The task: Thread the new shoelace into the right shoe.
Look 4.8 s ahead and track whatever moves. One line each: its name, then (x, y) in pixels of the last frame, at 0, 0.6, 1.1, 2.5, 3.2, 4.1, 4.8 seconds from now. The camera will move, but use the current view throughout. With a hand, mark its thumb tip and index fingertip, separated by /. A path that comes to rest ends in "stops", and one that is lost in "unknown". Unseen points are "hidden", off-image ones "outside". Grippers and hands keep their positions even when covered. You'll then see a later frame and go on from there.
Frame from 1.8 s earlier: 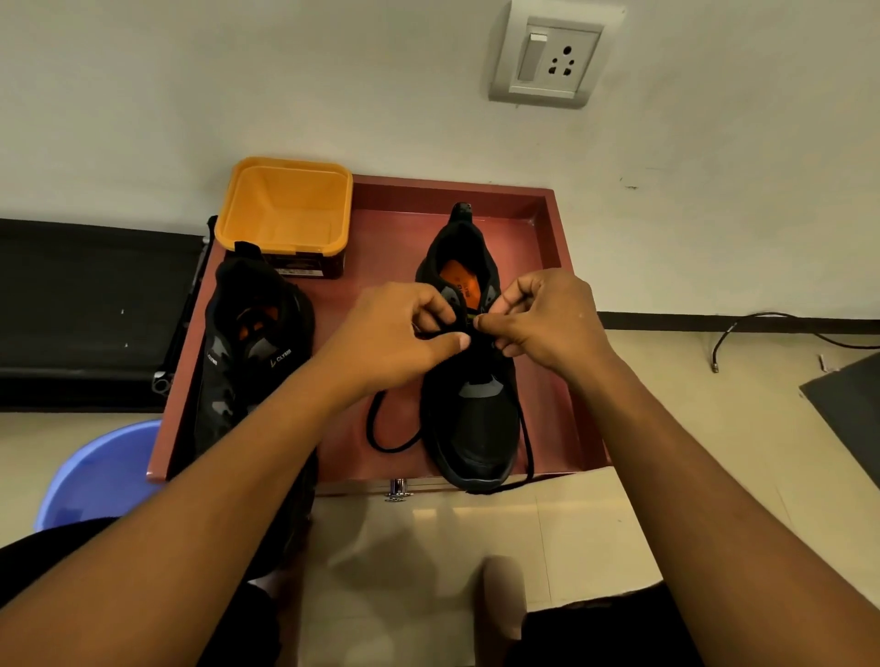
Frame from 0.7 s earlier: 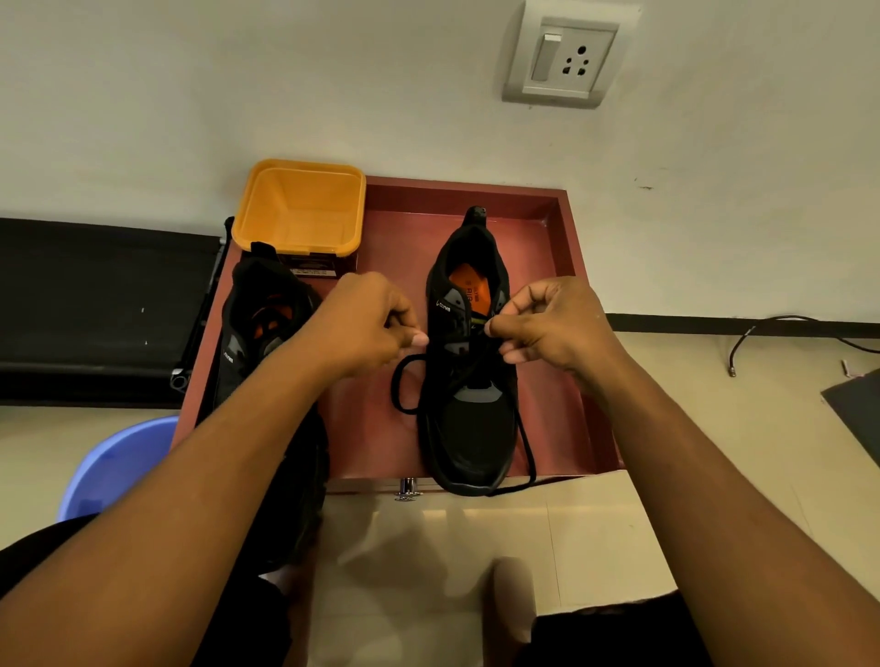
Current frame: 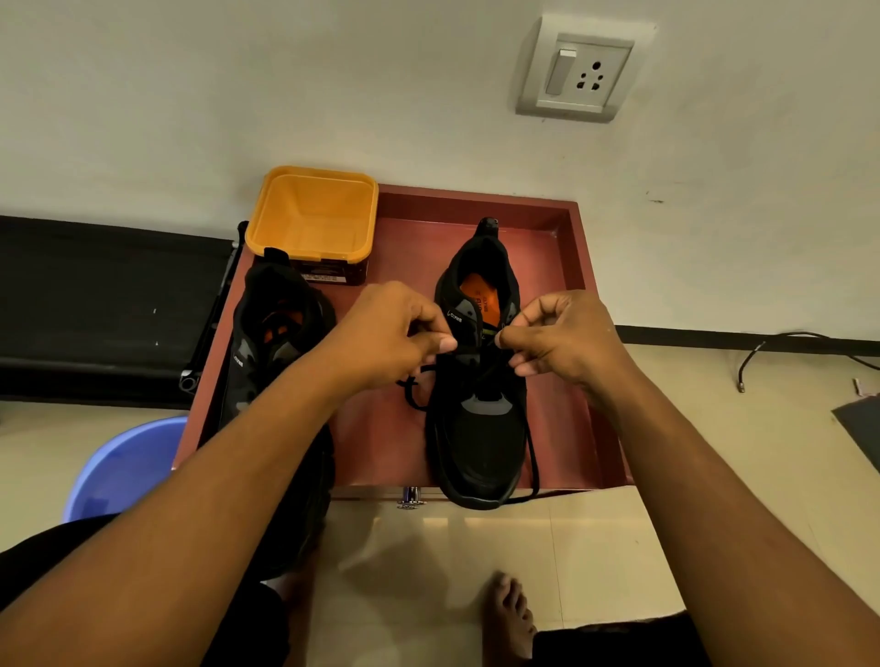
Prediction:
black shoelace: (473, 351) (465, 353) (473, 352) (466, 346) (464, 341) (463, 334) (568, 357)
left hand: (447, 341)/(442, 348) (423, 352)/(411, 362) (443, 351)/(439, 352) (415, 331)/(410, 342) (416, 324)/(412, 340) (416, 311)/(415, 334) (565, 515)/(524, 542)
right hand: (499, 339)/(513, 338) (502, 340)/(513, 340) (502, 342)/(513, 340) (501, 342)/(515, 341) (499, 342)/(511, 341) (500, 342)/(509, 342) (633, 368)/(622, 358)

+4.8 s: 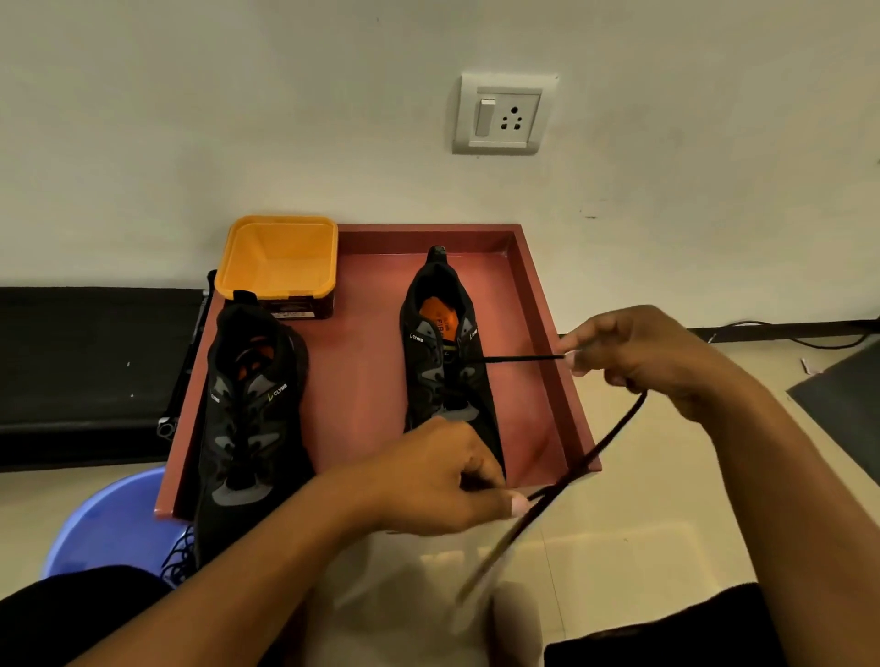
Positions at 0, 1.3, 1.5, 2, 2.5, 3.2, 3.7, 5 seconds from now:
black shoelace: (516, 359) (491, 392) (498, 392) (482, 389) (460, 381) (487, 379) (486, 385) (454, 395)
left hand: (524, 497)/(491, 528) (462, 419)/(412, 383) (410, 393)/(408, 390) (446, 370)/(437, 379) (440, 371)/(445, 374) (405, 359)/(410, 356) (456, 384)/(463, 376) (418, 384)/(425, 388)
right hand: (576, 363)/(566, 355) (498, 392)/(499, 405) (523, 403)/(521, 411) (499, 393)/(496, 396) (470, 378)/(478, 371) (499, 378)/(492, 383) (509, 397)/(512, 390) (482, 402)/(479, 408)

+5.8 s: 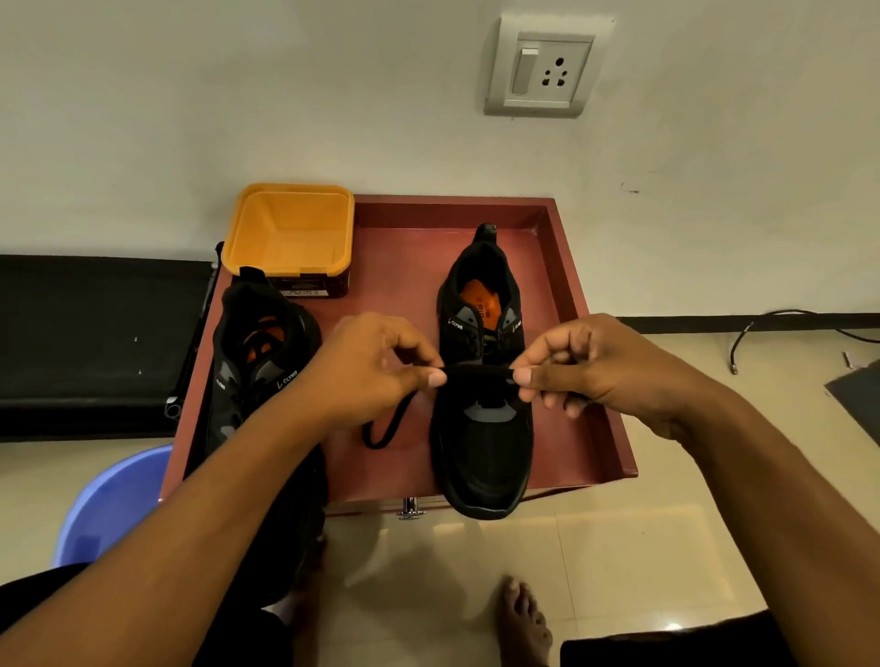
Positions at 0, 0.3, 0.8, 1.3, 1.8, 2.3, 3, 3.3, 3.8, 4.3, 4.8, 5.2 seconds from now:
black shoelace: (478, 373) (478, 371) (482, 368) (479, 357) (469, 365) (471, 369) (450, 369) (447, 378) (462, 368) (476, 365) (495, 358) (494, 358)
black sneaker with orange insole: (481, 380) (481, 380) (481, 380) (481, 380) (481, 380) (476, 379) (452, 389) (448, 395) (447, 392) (451, 390) (460, 386) (460, 385)
left hand: (438, 377)/(439, 373) (463, 374)/(462, 375) (467, 370)/(466, 371) (452, 356)/(449, 360) (457, 353)/(454, 356) (460, 350)/(459, 355) (436, 343)/(460, 325) (419, 332)/(449, 335) (423, 311)/(444, 338) (406, 278)/(442, 333) (433, 329)/(438, 343) (430, 329)/(435, 344)
right hand: (521, 375)/(516, 378) (499, 370)/(494, 371) (505, 369)/(498, 351) (533, 319)/(525, 310) (501, 335)/(482, 330) (488, 353)/(478, 353) (458, 365)/(457, 370) (460, 366)/(459, 372) (528, 336)/(516, 361) (527, 343)/(528, 346) (526, 342)/(527, 346) (532, 329)/(533, 337)

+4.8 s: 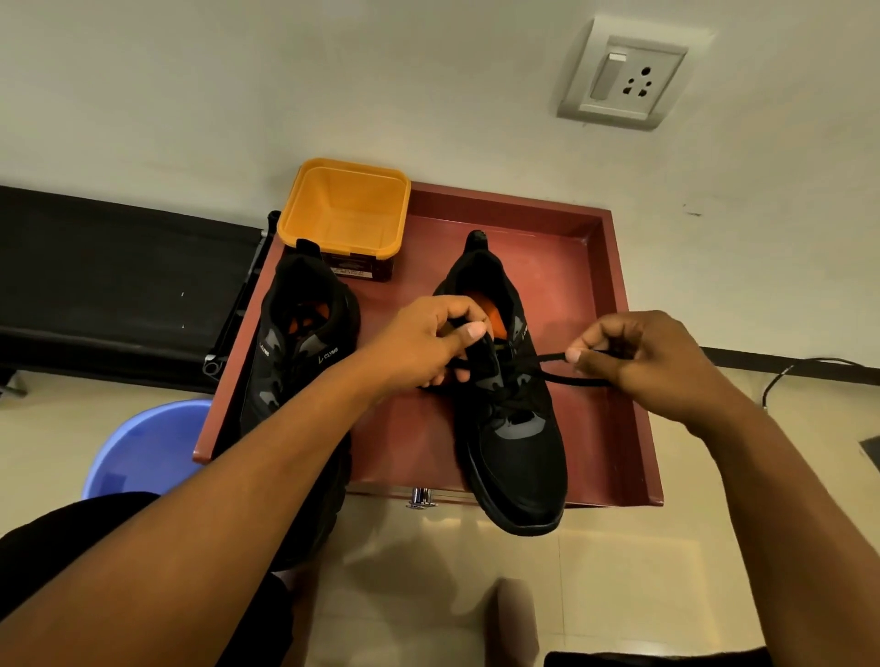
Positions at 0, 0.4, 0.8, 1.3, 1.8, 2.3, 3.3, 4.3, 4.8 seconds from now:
black shoelace: (536, 364) (534, 365) (539, 366) (535, 367) (528, 366) (541, 368) (536, 369) (535, 374) (497, 380)
left hand: (478, 326)/(480, 341) (474, 327)/(477, 341) (476, 325)/(480, 342) (479, 322)/(482, 342) (482, 322)/(483, 340) (481, 325)/(484, 340) (477, 322)/(473, 339) (462, 310)/(464, 311) (477, 368)/(474, 377)
right hand: (570, 353)/(571, 357) (578, 341)/(578, 350) (582, 338)/(582, 346) (552, 348)/(551, 349) (527, 354)/(529, 354) (547, 345)/(547, 347) (560, 344)/(559, 353) (555, 346)/(544, 336) (496, 378)/(487, 363)

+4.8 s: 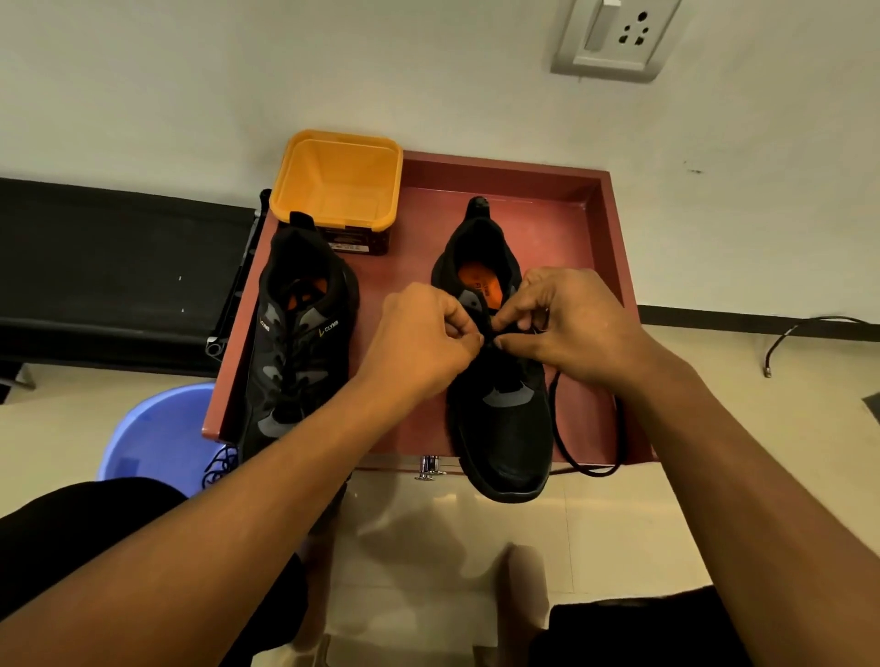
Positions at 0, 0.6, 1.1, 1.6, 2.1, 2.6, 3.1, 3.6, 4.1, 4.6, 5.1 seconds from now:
black shoelace: (498, 345) (499, 354) (520, 342) (535, 343) (531, 338) (539, 334) (493, 377) (504, 353) (514, 333) (522, 344) (523, 340)
left hand: (478, 334)/(475, 343) (470, 345)/(471, 347) (440, 336)/(453, 317) (484, 343)/(487, 304) (489, 340)/(489, 301) (465, 331)/(492, 293) (474, 366)/(481, 400) (444, 347)/(458, 365) (445, 320)/(461, 333) (513, 354)/(530, 333) (511, 336)/(518, 337)
right hand: (497, 343)/(487, 328) (498, 322)/(511, 342) (509, 303)/(517, 327) (528, 302)/(544, 332) (526, 312)/(532, 331) (559, 298)/(570, 336) (411, 552)/(414, 535) (527, 348)/(536, 349) (556, 341)/(567, 362) (544, 350)/(532, 353) (538, 335)/(536, 345)

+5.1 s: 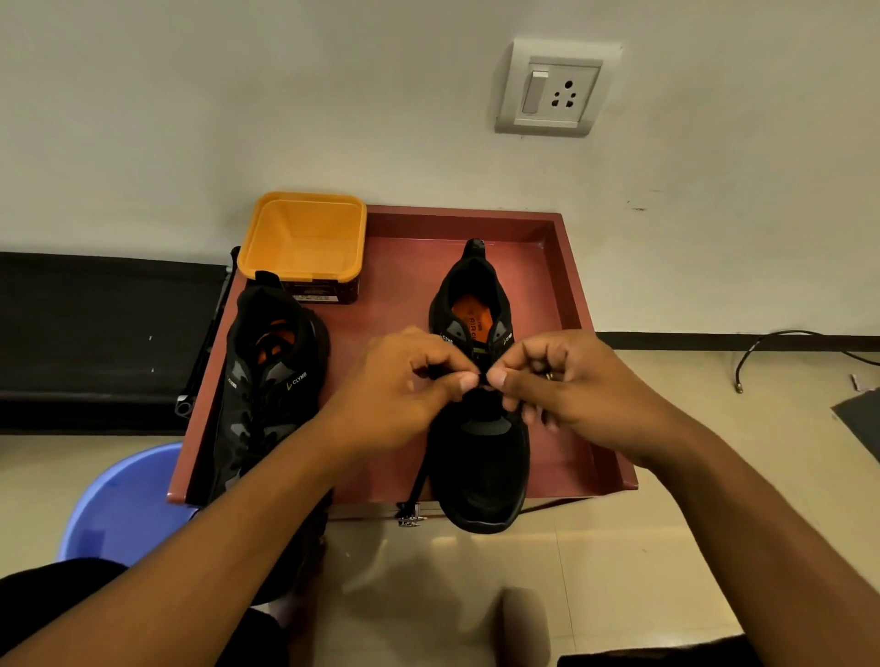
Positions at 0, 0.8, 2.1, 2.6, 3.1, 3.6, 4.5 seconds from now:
black shoelace: (483, 381) (466, 401) (477, 409) (455, 372) (459, 368) (457, 377) (458, 366)
black sneaker with orange insole: (477, 393) (477, 393) (477, 393) (477, 393) (469, 393) (459, 398) (440, 407)
left hand: (471, 378)/(478, 377) (446, 395)/(443, 404) (469, 406)/(464, 406) (437, 358)/(437, 357) (446, 357)/(442, 357) (442, 355)/(438, 365) (419, 328)/(435, 344)
right hand: (496, 375)/(495, 385) (491, 398)/(492, 408) (500, 411)/(490, 400) (498, 340)/(479, 334) (476, 351)/(459, 350) (465, 359)/(449, 367) (506, 343)/(494, 361)

